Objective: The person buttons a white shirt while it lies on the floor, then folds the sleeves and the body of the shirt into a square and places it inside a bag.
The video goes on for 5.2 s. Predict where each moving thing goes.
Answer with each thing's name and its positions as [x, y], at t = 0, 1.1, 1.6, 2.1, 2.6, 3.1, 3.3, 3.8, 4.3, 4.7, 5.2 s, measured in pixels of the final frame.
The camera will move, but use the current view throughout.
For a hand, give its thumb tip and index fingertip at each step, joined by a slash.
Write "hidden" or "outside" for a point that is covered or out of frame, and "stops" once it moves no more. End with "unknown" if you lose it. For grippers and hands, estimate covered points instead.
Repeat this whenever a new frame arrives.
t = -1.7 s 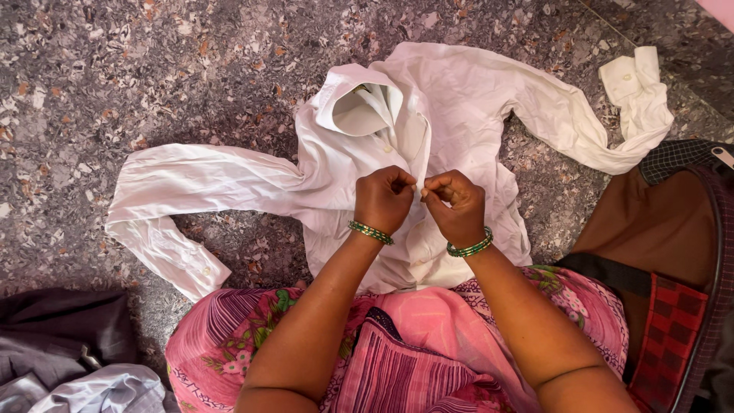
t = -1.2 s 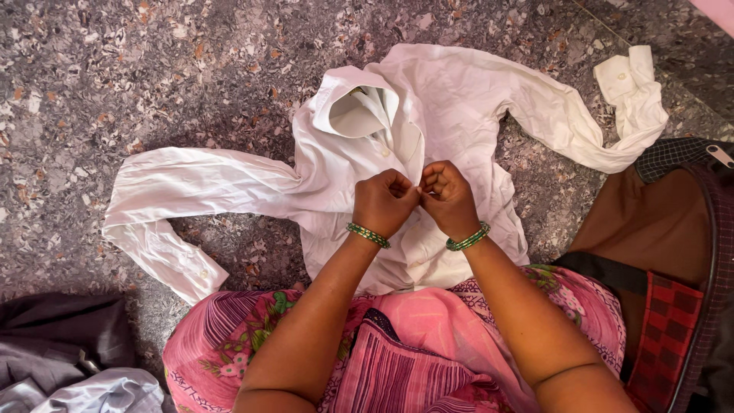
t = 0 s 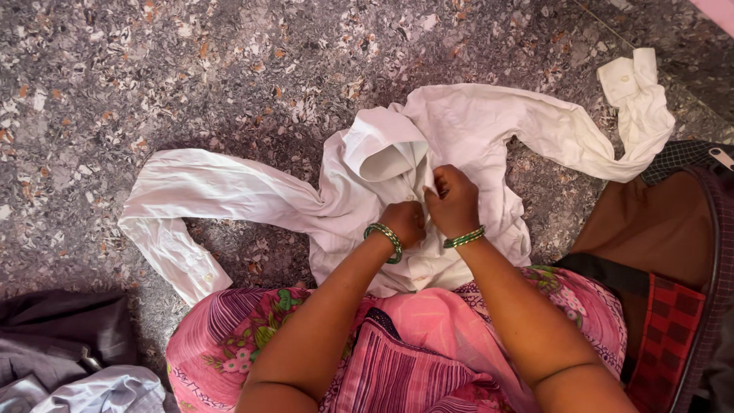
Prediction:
white long-sleeved shirt: [415, 193] [414, 190] [419, 190] [427, 195] [422, 187] [426, 193] [429, 195] [431, 193] [430, 182] stops
left hand: [422, 230]/[418, 224] [377, 172]/[375, 171] [408, 191]/[404, 189] [415, 199]/[412, 197] [429, 227]/[440, 213] [418, 214]/[415, 159] [413, 210]/[420, 164] [423, 197]/[422, 189] [429, 202]/[429, 195] [426, 198]/[425, 193] [424, 200]/[422, 198]
right hand: [425, 185]/[432, 176] [485, 150]/[484, 141] [465, 172]/[461, 153] [461, 188]/[460, 183] [455, 182]/[464, 185] [443, 212]/[438, 190] [455, 203]/[448, 191] [457, 203]/[460, 185] [438, 203]/[450, 194] [441, 206]/[448, 198] [435, 207]/[442, 191]

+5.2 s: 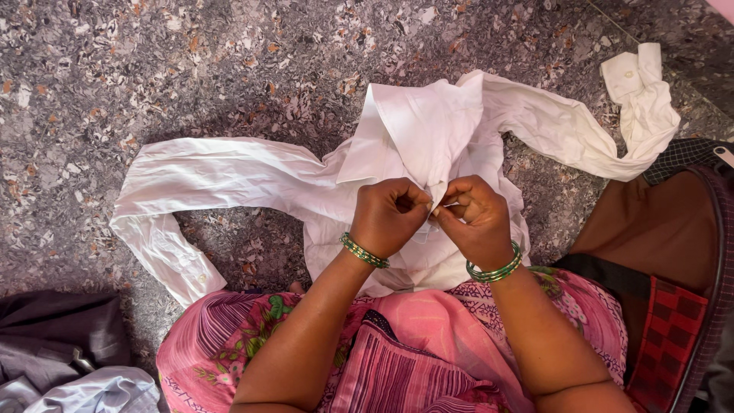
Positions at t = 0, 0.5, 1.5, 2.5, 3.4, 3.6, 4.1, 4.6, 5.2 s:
white long-sleeved shirt: [430, 184] [424, 183] [414, 201] [348, 49] [356, 113] [359, 114] [236, 214] [112, 305] [369, 104]
left hand: [426, 203]/[423, 201] [424, 204]/[416, 207] [313, 186]/[286, 152] [313, 203]/[313, 166] [371, 262]/[385, 249] [285, 182]/[292, 176] [160, 12]/[134, 8] outside [546, 95]/[538, 36]
right hand: [437, 209]/[444, 193] [432, 208]/[435, 199] [508, 124]/[545, 90] [456, 160]/[468, 135] [392, 265]/[395, 203] [371, 263]/[353, 234] [341, 357]/[315, 354] [311, 351]/[297, 351] [502, 227]/[530, 202]

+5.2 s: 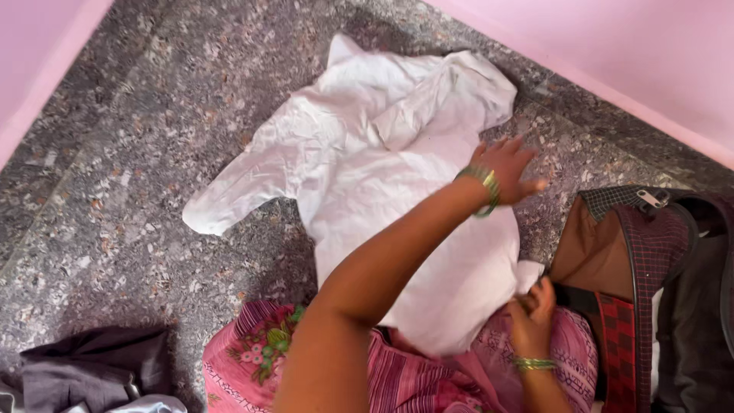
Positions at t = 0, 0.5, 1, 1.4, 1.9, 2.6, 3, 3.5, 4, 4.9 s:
white long-sleeved shirt: [396, 189] [400, 204] [392, 215] [389, 208] [358, 207] [369, 236] [384, 254] [375, 201] [374, 181] [392, 213]
left hand: [532, 186]/[521, 148] [401, 343]/[403, 307] [252, 241]/[235, 225] [213, 219]/[202, 204] [128, 194]/[100, 160] [336, 281]/[339, 251] [211, 211]/[156, 203] [110, 175]/[60, 176] [372, 316]/[374, 265] [397, 320]/[409, 277]
right hand: [511, 298]/[534, 275] [447, 240]/[458, 219] [422, 208]/[429, 174] [512, 120]/[519, 128] [695, 151]/[716, 157] [466, 319]/[455, 317] [440, 180]/[457, 161] [469, 85]/[485, 66] [428, 261]/[438, 233] [560, 179]/[620, 182]

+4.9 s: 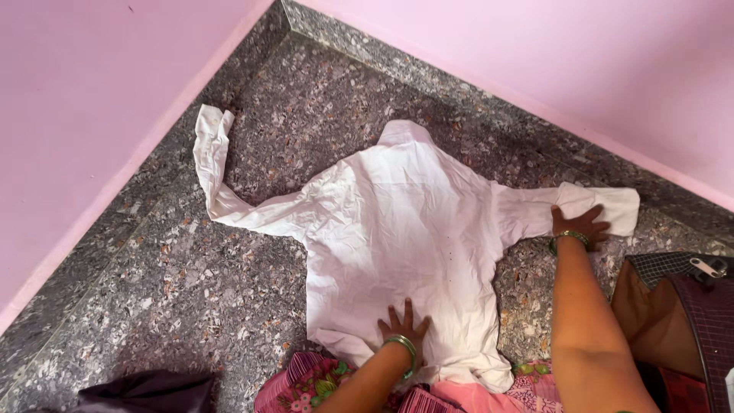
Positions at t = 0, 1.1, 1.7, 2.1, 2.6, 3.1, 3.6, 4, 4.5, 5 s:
white long-sleeved shirt: [401, 252] [397, 221] [412, 218] [420, 235] [420, 243] [412, 234] stops
left hand: [421, 363]/[427, 315] [435, 382]/[443, 330] [440, 355]/[436, 331] [385, 296]/[371, 271] [345, 293]/[319, 283] [418, 330]/[416, 296] [421, 330]/[420, 300] [411, 311]/[410, 290] [434, 324]/[421, 303] [449, 369]/[432, 354]
right hand: [554, 204]/[609, 201] [403, 153]/[406, 129] [427, 209]/[429, 182] [470, 386]/[475, 361] [487, 297]/[497, 282] [576, 201]/[624, 189] [658, 173]/[661, 173] [519, 293]/[515, 272] [457, 356]/[436, 340] [467, 242]/[475, 227]

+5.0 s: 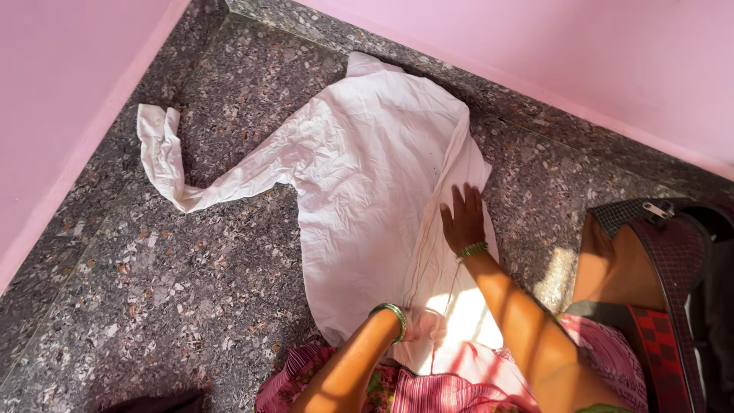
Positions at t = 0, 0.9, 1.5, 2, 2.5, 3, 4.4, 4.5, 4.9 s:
left hand: [433, 340]/[416, 328] [289, 230]/[261, 217] [189, 215]/[190, 204] [142, 266]/[124, 244] [94, 258]/[62, 249] [71, 309]/[53, 302] [388, 327]/[377, 296] [412, 337]/[404, 305] [346, 321]/[357, 292]
right hand: [440, 213]/[446, 197] [336, 216]/[335, 191] [357, 235]/[355, 210] [354, 237]/[351, 213] [352, 241]/[348, 217] [352, 240]/[349, 215] [377, 265]/[377, 258] [383, 290]/[383, 282] [396, 302]/[394, 293]

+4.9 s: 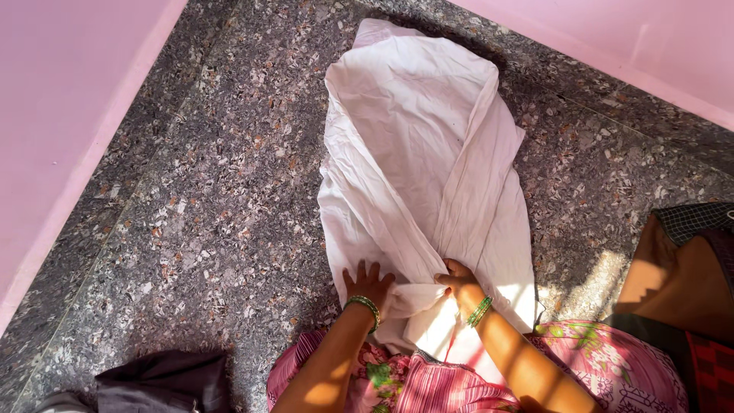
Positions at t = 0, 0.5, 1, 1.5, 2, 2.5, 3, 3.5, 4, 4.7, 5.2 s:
white long-sleeved shirt: [422, 195] [428, 196] [425, 194] [418, 200] [383, 194] [382, 187] [387, 188] [384, 190] stops
left hand: [382, 295]/[394, 267] [469, 395]/[470, 375] [374, 196]/[337, 181] [334, 155]/[319, 148] [295, 196]/[255, 184] [365, 310]/[343, 282] [365, 300]/[348, 289] [373, 293]/[356, 283] [376, 312]/[374, 301] [367, 309]/[364, 306] [385, 294]/[375, 281]
right hand: [435, 278]/[433, 269] [438, 278]/[439, 265] [445, 302]/[435, 273] [413, 306]/[402, 280] [407, 321]/[397, 291] [435, 335]/[415, 310] [411, 327]/[419, 315] [445, 304]/[454, 287] [473, 312]/[477, 294] [511, 301]/[510, 288] [505, 306]/[507, 305]

